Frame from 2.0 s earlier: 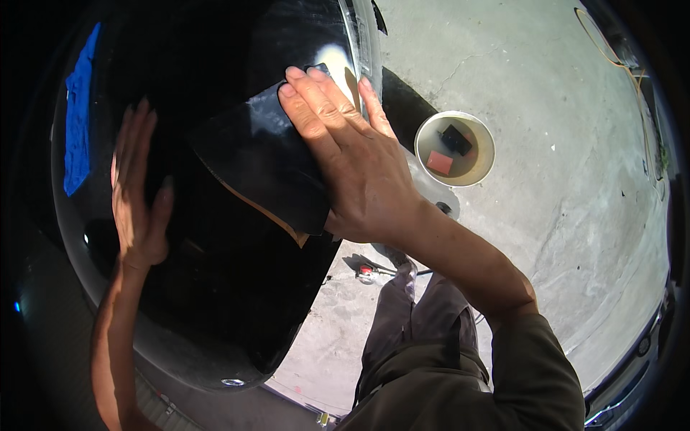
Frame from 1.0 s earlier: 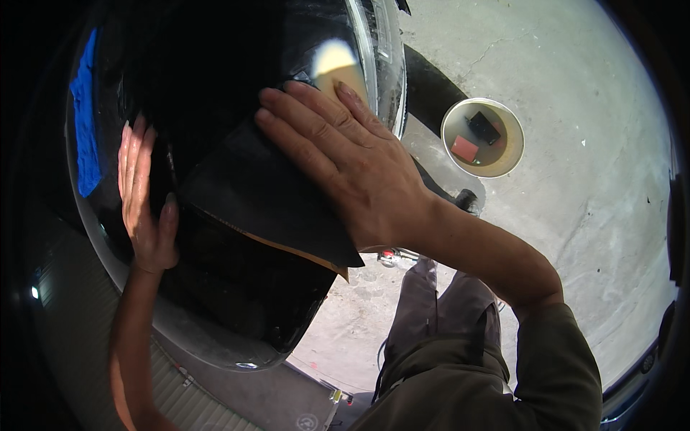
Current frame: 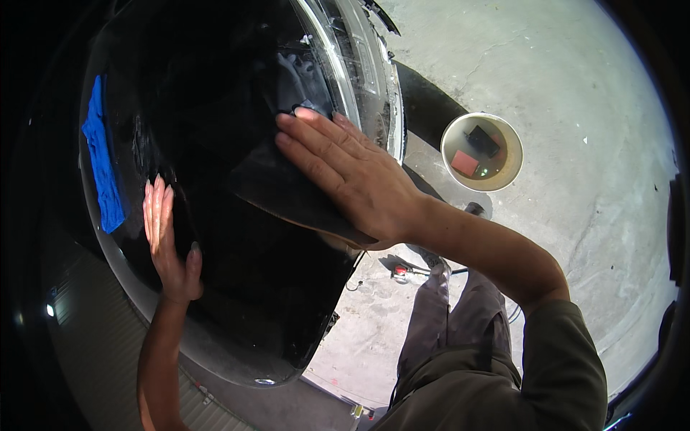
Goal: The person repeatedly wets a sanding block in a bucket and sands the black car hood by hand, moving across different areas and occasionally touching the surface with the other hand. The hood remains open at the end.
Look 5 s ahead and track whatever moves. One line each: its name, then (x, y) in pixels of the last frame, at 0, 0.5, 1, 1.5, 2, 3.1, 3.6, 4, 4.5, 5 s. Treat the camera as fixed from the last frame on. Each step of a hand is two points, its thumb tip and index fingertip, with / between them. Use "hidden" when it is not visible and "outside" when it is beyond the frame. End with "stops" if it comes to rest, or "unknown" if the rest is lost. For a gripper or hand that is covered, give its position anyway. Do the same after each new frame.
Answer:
black sandpaper sheet: (293, 189) (321, 133) (407, 220) (355, 272) (472, 180) (531, 150) (484, 181) (478, 185) (472, 163) (474, 163)
left hand: (199, 249)/(166, 187) (198, 244)/(165, 185) (189, 236)/(161, 179) (188, 217)/(160, 162) (213, 205)/(179, 154) (350, 135)/(291, 83) (478, 181)/(476, 155) (473, 179)/(465, 163) (472, 177)/(465, 160) (468, 167)/(467, 167)
right hand: (326, 209)/(279, 128) (297, 169)/(283, 77) (356, 262)/(338, 269) (309, 308)/(333, 251) (432, 196)/(422, 192) (523, 172)/(520, 173) (491, 180)/(487, 172) (467, 138)/(468, 132) (475, 145)/(483, 144) (496, 162)/(482, 153)

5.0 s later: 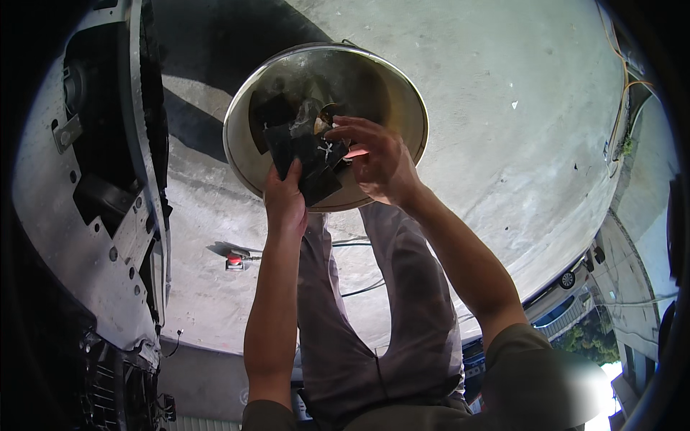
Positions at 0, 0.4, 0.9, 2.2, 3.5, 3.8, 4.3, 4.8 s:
black sandpaper sheet: (304, 156) (293, 152) (289, 145) (289, 145) (289, 145) (289, 145) (289, 145) hidden
yellow sanding block wrapped in grey-green sandpaper: hidden (329, 105) (332, 168) (239, 349) hidden hidden hidden hidden
left hand: (297, 154)/(299, 146) (308, 165)/(274, 144) (314, 162)/(325, 148) (270, 424)/(236, 424) unknown
right hand: (358, 152)/(326, 132) (314, 104)/(326, 92) (332, 145)/(331, 115) (247, 362)/(144, 295) unknown

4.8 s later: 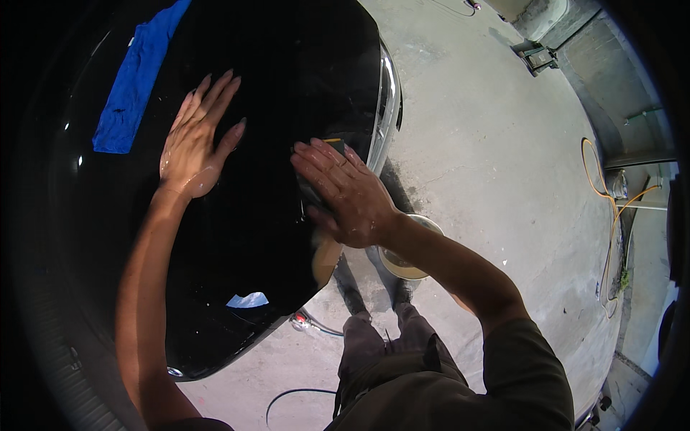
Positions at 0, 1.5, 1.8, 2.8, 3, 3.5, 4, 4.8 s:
yellow sanding block wrapped in grey-green sandpaper: (321, 168) (284, 87) (328, 103) (324, 92) (322, 104) (292, 78) (333, 91) (357, 163)
left hand: (245, 124)/(236, 78) (232, 128)/(228, 82) (230, 128)/(225, 82) (231, 128)/(224, 82) (231, 129)/(226, 83) (229, 130)/(226, 84) stops
right hand: (300, 198)/(290, 144) (280, 130)/(287, 73) (304, 133)/(320, 75) (314, 138)/(327, 87) (297, 128)/(310, 77) (284, 121)/(296, 67) (305, 130)/(319, 84) (338, 177)/(338, 120)

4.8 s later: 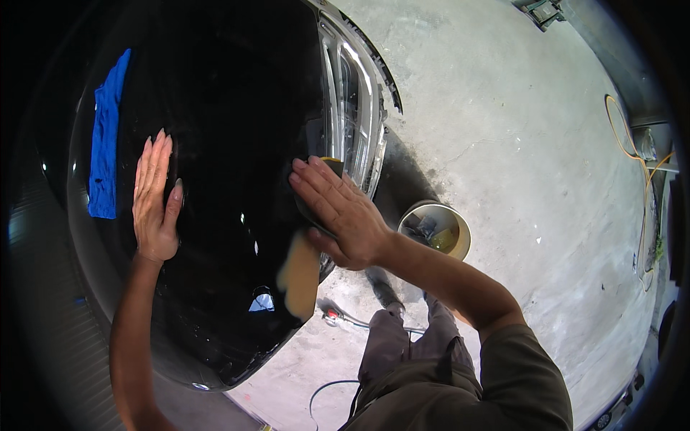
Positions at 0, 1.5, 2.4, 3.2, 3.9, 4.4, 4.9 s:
yellow sanding block wrapped in grey-green sandpaper: (319, 189) (326, 142) (286, 128) (324, 251) (468, 270) (438, 236) (422, 262)
right hand: (304, 207)/(286, 146) (311, 197)/(306, 165) (248, 170)/(248, 106) (344, 279)/(306, 241) (481, 263)/(453, 259) (417, 235)/(421, 236) (417, 233)/(424, 235)

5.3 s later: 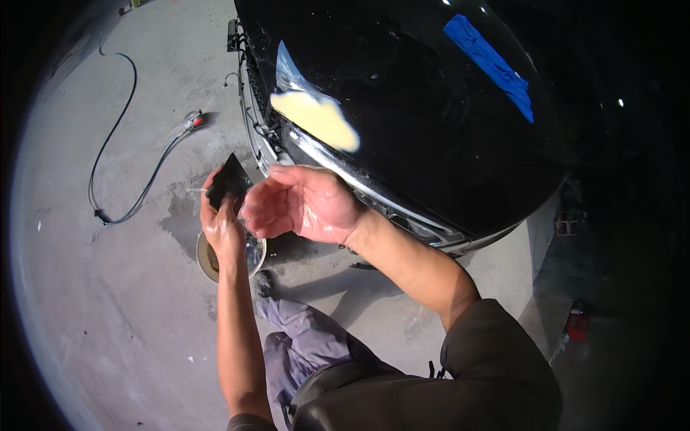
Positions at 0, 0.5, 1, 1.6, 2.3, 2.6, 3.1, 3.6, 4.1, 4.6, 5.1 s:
yellow sanding block wrapped in grey-green sandpaper: (227, 183) (355, 138) (370, 163) (346, 142) (388, 175) (419, 206) (423, 179) (445, 152) (423, 197) (427, 207) (401, 191)
left hand: (235, 201)/(227, 175) (377, 142)/(348, 112) (395, 166)/(360, 146) (385, 154)/(349, 132) (418, 188)/(395, 155) (435, 210)/(419, 175) (444, 195)/(436, 156) (453, 188)/(452, 150) (442, 212)/(440, 173) (439, 220)/(438, 181) (421, 210)/(415, 173)
right hand: (286, 172)/(264, 199) (446, 121)/(440, 91) (441, 130)/(435, 90) (446, 130)/(438, 91) (447, 132)/(439, 93) (447, 133)/(439, 94) (464, 121)/(446, 86) (470, 113)/(462, 78) (468, 116)/(461, 80) (469, 118)/(461, 80) (465, 119)/(454, 81)

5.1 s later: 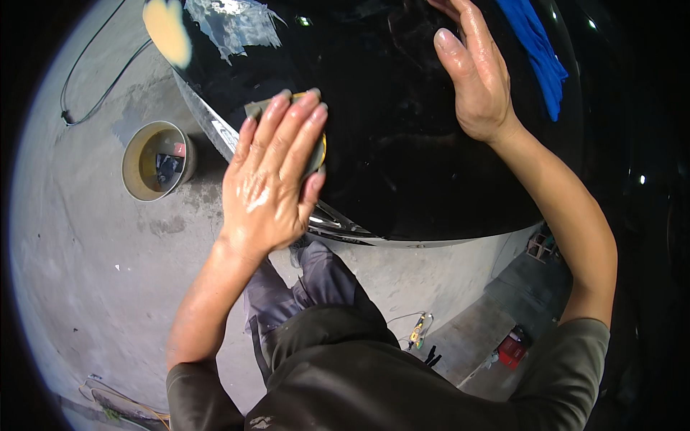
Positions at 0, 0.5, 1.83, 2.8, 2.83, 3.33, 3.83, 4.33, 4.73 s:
yellow sanding block wrapped in grey-green sandpaper: (288, 131) (227, 56) (314, 171) (193, 2) (214, 10) (251, 34) (369, 76) (144, 2) (229, 35)
left hand: (316, 169)/(320, 109) (285, 114)/(262, 52) (338, 196)/(362, 138) (237, 48)/outside (254, 47)/outside (307, 69)/(316, 4) (381, 127)/(397, 66) outside (246, 73)/(231, 29)
right hand: (438, 41)/outside (418, 40)/outside (441, 41)/outside (453, 45)/outside (453, 46)/outside (419, 45)/outside (416, 43)/outside (413, 41)/outside (418, 46)/outside

